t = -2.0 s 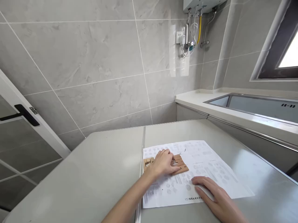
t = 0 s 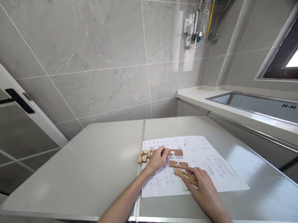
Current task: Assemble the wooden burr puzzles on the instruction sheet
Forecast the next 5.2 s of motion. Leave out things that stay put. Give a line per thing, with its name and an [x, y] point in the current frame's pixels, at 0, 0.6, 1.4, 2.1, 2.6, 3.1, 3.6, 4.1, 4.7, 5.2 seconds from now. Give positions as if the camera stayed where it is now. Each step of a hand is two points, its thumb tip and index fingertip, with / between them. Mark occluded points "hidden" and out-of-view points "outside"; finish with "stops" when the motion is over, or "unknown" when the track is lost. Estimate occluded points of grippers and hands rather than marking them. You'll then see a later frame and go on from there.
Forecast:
dark notched wooden slat: [175, 152] [178, 150] [190, 165] [189, 165] [189, 167] stops
dark slotted wooden slat: [186, 177] [194, 170] [200, 165] [200, 166] [200, 166] [199, 166] [200, 166] [200, 165] [199, 166] [200, 167]
left hand: [169, 149]/[168, 156] [173, 148]/[171, 157] [186, 165]/[183, 169] [186, 166]/[183, 169] [186, 167]/[183, 170] [186, 165]/[182, 169] [185, 165]/[182, 169] [185, 166]/[182, 169] [186, 167]/[183, 170] [188, 169]/[186, 172]
right hand: [185, 176]/[185, 172] [192, 172]/[189, 170] [197, 171]/[198, 158] stops

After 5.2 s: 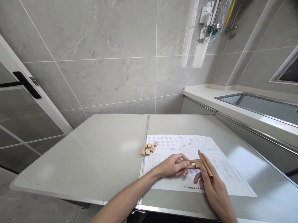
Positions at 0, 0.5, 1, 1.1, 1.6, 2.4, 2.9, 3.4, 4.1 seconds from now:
dark notched wooden slat: [194, 164] [197, 162] [195, 161] [195, 161] [194, 163] [186, 151] [179, 146] [179, 148] [184, 152]
dark slotted wooden slat: [205, 164] [196, 163] [193, 161] [193, 161] [195, 162] [188, 149] [180, 144] [180, 146] [185, 150]
dark notched wooden slat: hidden hidden hidden hidden hidden [189, 163] [186, 166] [186, 169] [206, 159]
left hand: [194, 164]/[190, 167] [194, 162]/[192, 168] [197, 168]/[192, 168] [198, 168]/[192, 168] [200, 171]/[195, 170] [188, 154]/[187, 155] [179, 146]/[180, 151] [179, 146]/[181, 152] [185, 153]/[187, 158]
right hand: [203, 167]/[202, 154] [195, 167]/[192, 153] [197, 169]/[190, 156] [198, 169]/[191, 156] [197, 169]/[192, 156] [195, 168]/[201, 155] [189, 171]/[185, 163] [187, 172]/[183, 166] [212, 167]/[208, 165]

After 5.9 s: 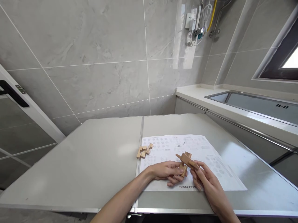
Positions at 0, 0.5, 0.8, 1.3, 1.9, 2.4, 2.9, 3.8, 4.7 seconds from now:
dark notched wooden slat: [185, 164] [185, 164] [186, 168] [185, 168] [181, 160] [188, 132] [197, 134] [195, 133] [197, 131]
dark slotted wooden slat: [184, 160] [183, 160] [183, 163] [184, 164] [182, 159] [188, 132] [197, 134] [195, 133] [197, 131]
dark notched wooden slat: [189, 162] [189, 163] [189, 167] [184, 165] [179, 158] [188, 132] [197, 134] [195, 133] [197, 131]
light notched wooden block: [139, 152] [139, 152] [139, 152] [139, 152] [139, 152] [140, 152] [141, 153] [145, 153] [173, 155]
light notched wooden block: [149, 149] [149, 149] [149, 149] [149, 149] [149, 149] [148, 149] [148, 150] [148, 149] [176, 152]
light notched wooden block: [144, 152] [144, 152] [144, 152] [144, 152] [144, 152] [143, 152] [143, 152] [146, 154] [173, 158]
left hand: [187, 173]/[184, 177] [185, 173]/[183, 179] [185, 179]/[183, 184] [186, 180]/[184, 186] [177, 166]/[179, 173] [154, 149]/[154, 150] [149, 164]/[148, 143] [153, 159]/[152, 147] [180, 165]/[181, 149]
right hand: [196, 165]/[191, 166] [196, 167]/[190, 166] [195, 171]/[189, 171] [191, 167]/[183, 170] [185, 163]/[184, 170] [189, 134]/[192, 141] [200, 137]/[200, 143] [197, 134]/[198, 143] [183, 142]/[188, 150]

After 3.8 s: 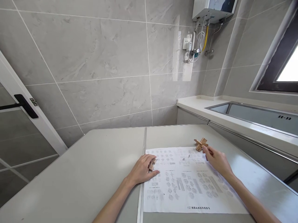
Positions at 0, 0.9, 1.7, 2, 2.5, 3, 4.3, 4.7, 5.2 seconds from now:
light notched wooden block: [150, 166] [179, 170] [170, 163] [172, 161] [169, 157] [168, 159] [174, 162] [164, 154] [164, 153]
light notched wooden block: [153, 162] [183, 166] [182, 168] [181, 162] [173, 154] [168, 159] [172, 158] [163, 151] [163, 151]
light notched wooden block: [151, 167] [179, 172] [174, 169] [174, 169] [174, 169] [174, 169] [174, 169] [174, 169] [174, 163]
left hand: [158, 173]/[158, 160] [188, 181]/[187, 163] [174, 178]/[172, 158] [176, 173]/[172, 155] [176, 168]/[169, 152] [174, 166]/[169, 153] [180, 172]/[173, 157] [172, 158]/[163, 151] [171, 158]/[163, 151]
right hand: [203, 147]/[205, 156] [189, 155]/[195, 163] [184, 170]/[184, 167] [184, 163]/[185, 162] [176, 150]/[174, 155] [172, 156]/[174, 160] [175, 152]/[177, 161] [174, 157]/[175, 159] [173, 169]/[173, 160]

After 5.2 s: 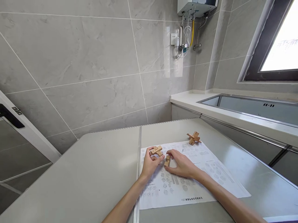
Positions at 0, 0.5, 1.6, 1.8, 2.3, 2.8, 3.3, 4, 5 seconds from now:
light notched wooden block: [157, 152] [165, 155] [166, 157] [167, 158] [177, 143] [185, 142] stops
light notched wooden block: [156, 150] [163, 153] [164, 157] [165, 158] [177, 143] [185, 142] stops
light notched wooden block: [168, 160] [167, 156] [167, 157] [167, 157] [177, 143] [185, 142] stops
left hand: [164, 155]/[156, 149] [172, 164]/[164, 150] [172, 168]/[166, 151] [173, 169]/[167, 151] [168, 160]/[163, 150] [168, 159]/[164, 152] [168, 159]/[166, 156] [171, 169]/[169, 173] [170, 174]/[172, 175]
right hand: [167, 166]/[167, 157] [170, 154]/[167, 157] [169, 153]/[173, 163] [169, 152]/[174, 164] [178, 142]/[182, 149] [185, 137]/[188, 144] [175, 147]/[177, 150] [169, 158]/[170, 163] [192, 138]/[196, 139]

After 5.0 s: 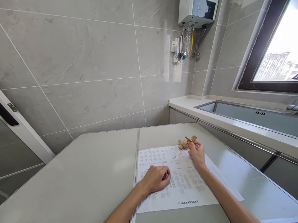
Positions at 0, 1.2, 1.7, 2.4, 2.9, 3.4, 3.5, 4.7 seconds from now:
dark notched wooden slat: [192, 141] [193, 139] [186, 138] [164, 159] [163, 163] stops
dark slotted wooden slat: [191, 141] [193, 138] [185, 138] [166, 161] [166, 164] stops
dark notched wooden slat: [192, 141] [194, 139] [186, 138] [166, 158] [165, 160] stops
left hand: [167, 177]/[169, 178] [167, 176]/[170, 178] [168, 175]/[169, 177] [171, 171]/[161, 149] [173, 175]/[164, 153] [174, 179]/[165, 155] [174, 178]/[165, 155] [170, 174]/[165, 152]
right hand: [190, 142]/[194, 144] [195, 140]/[197, 140] [189, 140]/[188, 141] [172, 157]/[169, 158] [169, 158]/[168, 160] [169, 160]/[168, 161] [169, 160]/[167, 161] [169, 158]/[166, 158]

